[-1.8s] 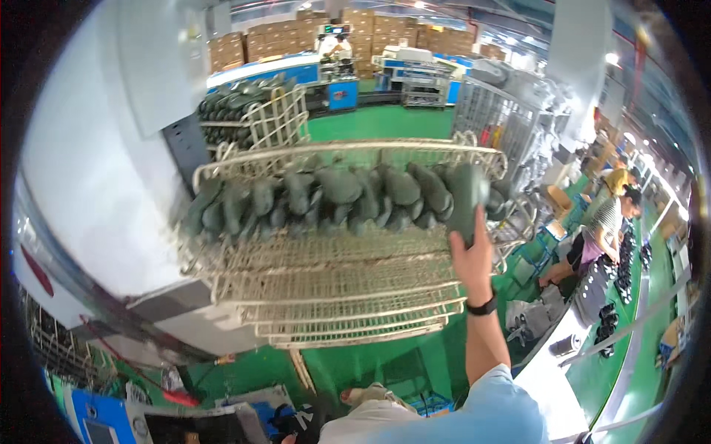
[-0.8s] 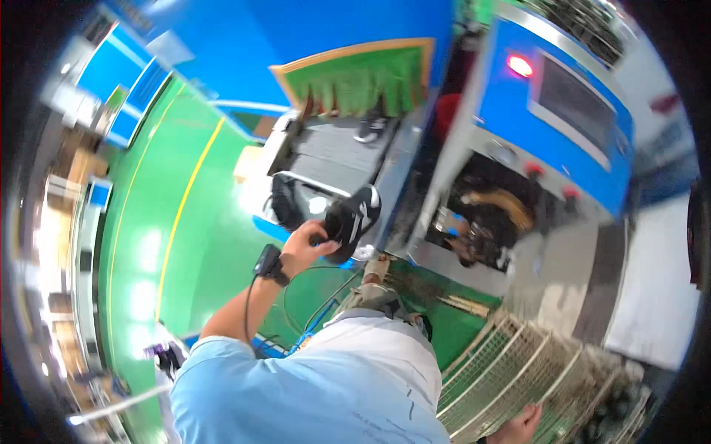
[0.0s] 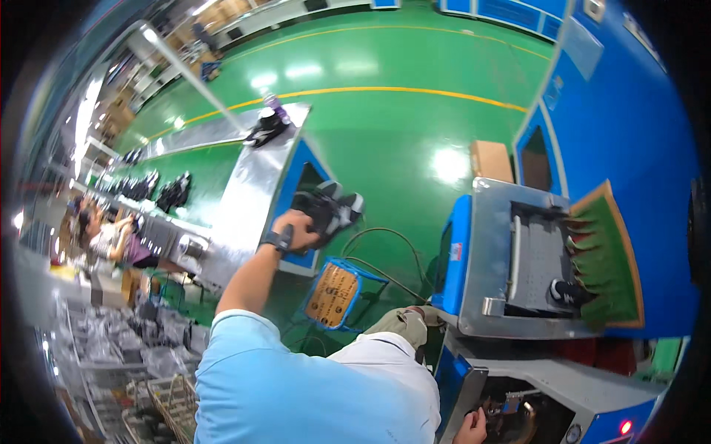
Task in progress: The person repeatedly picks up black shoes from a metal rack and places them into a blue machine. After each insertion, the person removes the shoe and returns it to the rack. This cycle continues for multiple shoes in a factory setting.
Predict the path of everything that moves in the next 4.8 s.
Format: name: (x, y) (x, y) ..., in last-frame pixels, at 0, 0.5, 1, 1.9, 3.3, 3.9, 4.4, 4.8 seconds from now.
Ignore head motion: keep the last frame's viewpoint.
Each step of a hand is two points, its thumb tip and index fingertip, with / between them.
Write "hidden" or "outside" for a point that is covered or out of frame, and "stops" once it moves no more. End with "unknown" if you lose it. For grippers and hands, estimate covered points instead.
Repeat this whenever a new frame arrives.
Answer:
black sneaker with white logo: (569, 293) (569, 293) (570, 294) (501, 421) (502, 441) (445, 383) (447, 382) (476, 342)
gray-green shoe last: hidden hidden hidden hidden hidden (488, 424) outside hidden
left hand: (315, 235)/(309, 226) (361, 229)/(367, 218) (559, 299)/(561, 282) (489, 406)/(482, 395) (480, 383)/(477, 377) (463, 397)/(457, 396) (465, 396)/(462, 387) (498, 340)/(501, 338)
right hand: (472, 415)/(479, 410) (463, 413)/(472, 408) (415, 426)/(421, 426) (488, 423)/(520, 428) (500, 430)/outside (483, 425)/(480, 431) outside outside

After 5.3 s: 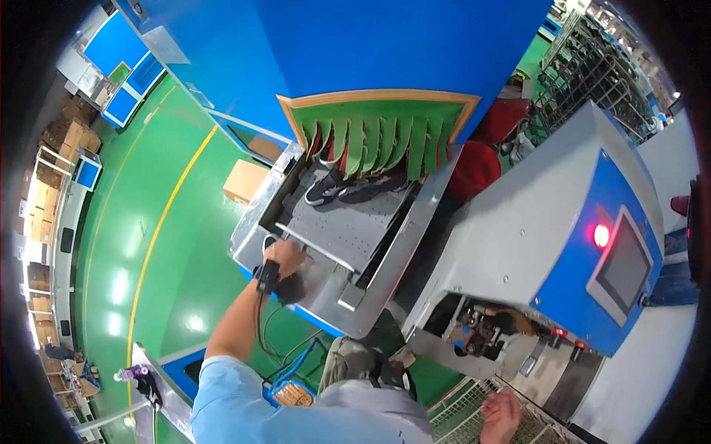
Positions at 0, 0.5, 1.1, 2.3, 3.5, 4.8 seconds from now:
black sneaker with white logo: (287, 277) (278, 263) stops
black sneaker with white logo: (325, 188) (326, 181) (460, 406) (512, 349) hidden (468, 406)
gray-green shoe last: hidden hidden (430, 362) hidden hidden (489, 351)
left hand: (302, 255)/(295, 252) (339, 192)/(327, 179) (419, 392)/(415, 383) (438, 346)/(439, 350) (505, 319)/(497, 306) (464, 368)/(448, 371)
right hand: (512, 408)/(506, 391) (450, 395)/(455, 386) (467, 385)/(453, 373) (485, 338)/(519, 326) (471, 338)/(497, 335) (421, 422)/(462, 407)

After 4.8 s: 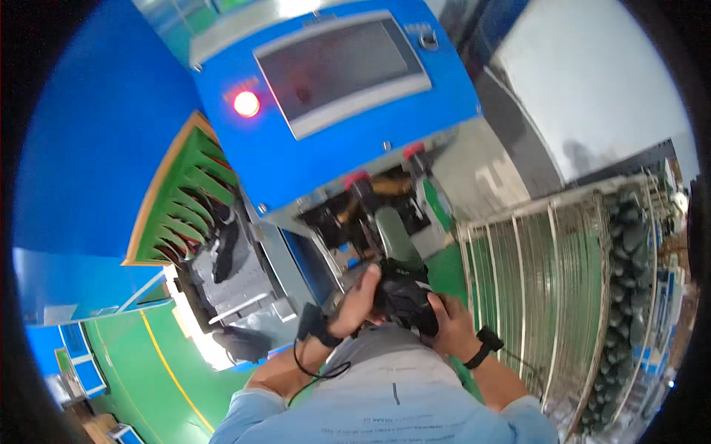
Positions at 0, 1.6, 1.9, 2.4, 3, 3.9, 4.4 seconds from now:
black sneaker with white logo: (242, 343) (242, 343) (234, 355) outside hidden hidden hidden
black sneaker with white logo: (407, 300) (267, 324) (242, 339) outside hidden hidden hidden
black sneaker with white logo: (224, 252) (224, 252) (224, 252) (224, 252) (224, 252) (339, 265) (410, 256)
left hand: (383, 272)/(385, 283) (284, 361)/(281, 358) (264, 353)/(261, 356) outside (240, 291)/(217, 283) (333, 294)/(313, 298) (396, 278)/(385, 287)
right hand: (422, 334)/(428, 295) (550, 265)/(540, 264) (418, 258)/(414, 246) (381, 298)/(374, 281) (419, 280)/(418, 263) (334, 289)/(332, 229) (421, 293)/(418, 235)

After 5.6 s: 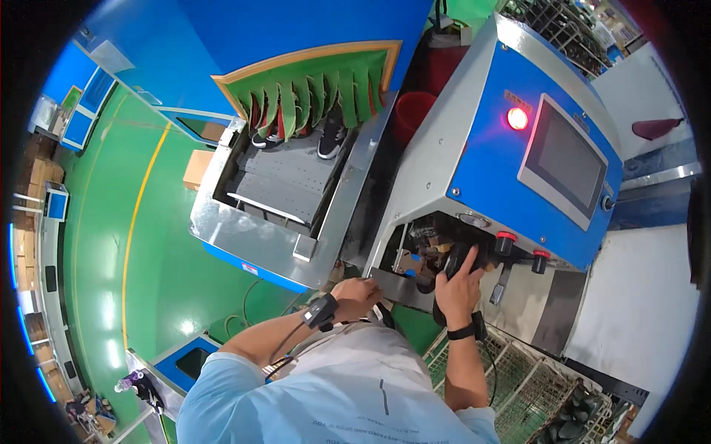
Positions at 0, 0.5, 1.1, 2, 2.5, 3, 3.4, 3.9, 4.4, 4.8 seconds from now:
black sneaker with white logo: (458, 264) (441, 317) (372, 302) (330, 284) (252, 237) (245, 227) stops
black sneaker with white logo: (265, 137) (265, 137) (265, 137) (265, 137) (265, 137) (298, 141) (380, 271) (484, 332) (467, 270) (465, 267)
gray-green shoe last: hidden (455, 272) (475, 328) hidden hidden hidden hidden hidden hidden hidden
gray-green shoe last: hidden hidden hidden hidden hidden hidden (355, 251) (450, 295) stops
left hand: (383, 294)/(375, 295) (423, 312)/(416, 319) (385, 303)/(384, 293) (306, 289)/(309, 273) (262, 219)/(254, 214) (303, 170)/(292, 163) (353, 300)/(366, 263) (411, 338)/(400, 346) (407, 288)/(408, 295) (397, 290)/(394, 298)
right hand: (446, 273)/(478, 246) (421, 341)/(450, 321) (462, 352)/(479, 334) outside (471, 346)/(463, 336) (400, 319)/(410, 308) (394, 276)/(397, 241) (463, 320)/(481, 296) (450, 273)/(474, 246) (450, 273)/(484, 251)

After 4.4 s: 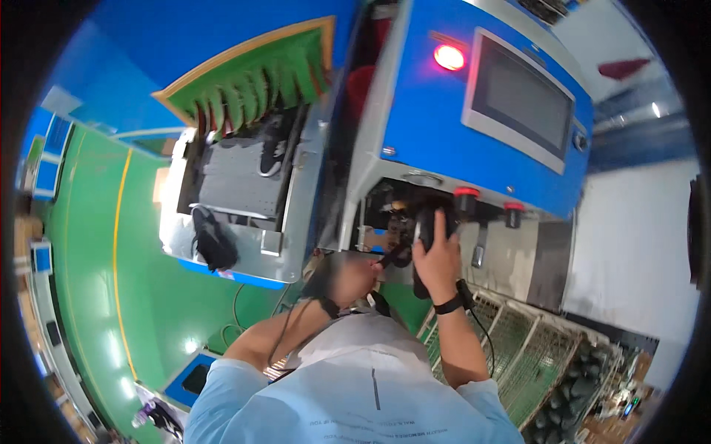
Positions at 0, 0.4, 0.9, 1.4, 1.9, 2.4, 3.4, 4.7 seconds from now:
black sneaker with white logo: (213, 239) (213, 239) (213, 239) (213, 239) (213, 239) (213, 239) outside hidden
black sneaker with white logo: (429, 239) (425, 235) (385, 329) (382, 336) (441, 379) (282, 284) outside hidden
black sneaker with white logo: (273, 147) (273, 147) (273, 147) (273, 147) (273, 147) (273, 147) (273, 147) (353, 245)
gray-green shoe last: (420, 265) (418, 264) (416, 263) (456, 304) outside hidden hidden hidden
left hand: (379, 266)/(381, 274) (368, 270)/(368, 279) (391, 297)/(390, 324) (346, 270)/(348, 273) (390, 310)/(399, 298) (268, 287)/(262, 280) outside (329, 266)/(338, 243)
right hand: (421, 244)/(440, 211) (421, 244)/(452, 215) (390, 347)/(411, 318) (446, 327)/(468, 307) outside (525, 429)/(520, 428) (360, 269)/(360, 253) (344, 288)/(387, 224)

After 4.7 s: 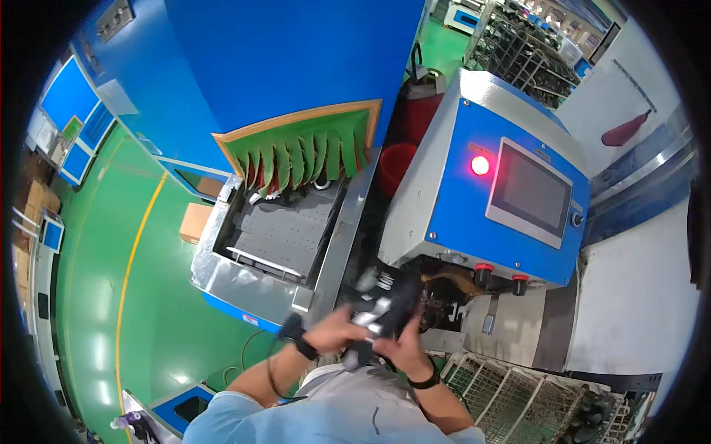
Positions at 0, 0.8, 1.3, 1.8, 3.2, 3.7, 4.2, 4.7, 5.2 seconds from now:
black sneaker with white logo: (383, 309) (459, 346) (448, 309) (449, 305) (412, 369) (407, 377) (334, 333) (231, 282) (222, 287)
black sneaker with white logo: (272, 198) (272, 198) (272, 198) (272, 198) (272, 198) (272, 198) (272, 198) (272, 198) (284, 219)
gray-green shoe last: (367, 279) (446, 319) hidden hidden hidden hidden hidden hidden hidden
left hand: (364, 323)/(372, 305) (402, 357)/(388, 358) (377, 344)/(370, 344) (388, 335)/(387, 332) (424, 388)/(417, 379) (429, 394)/(418, 383) (312, 329)/(321, 318) (253, 293)/(243, 289) (292, 233)/(283, 234)
right hand: (378, 341)/(417, 292) (461, 344)/(483, 313) (437, 306)/(463, 281) (433, 315)/(469, 294) unknown

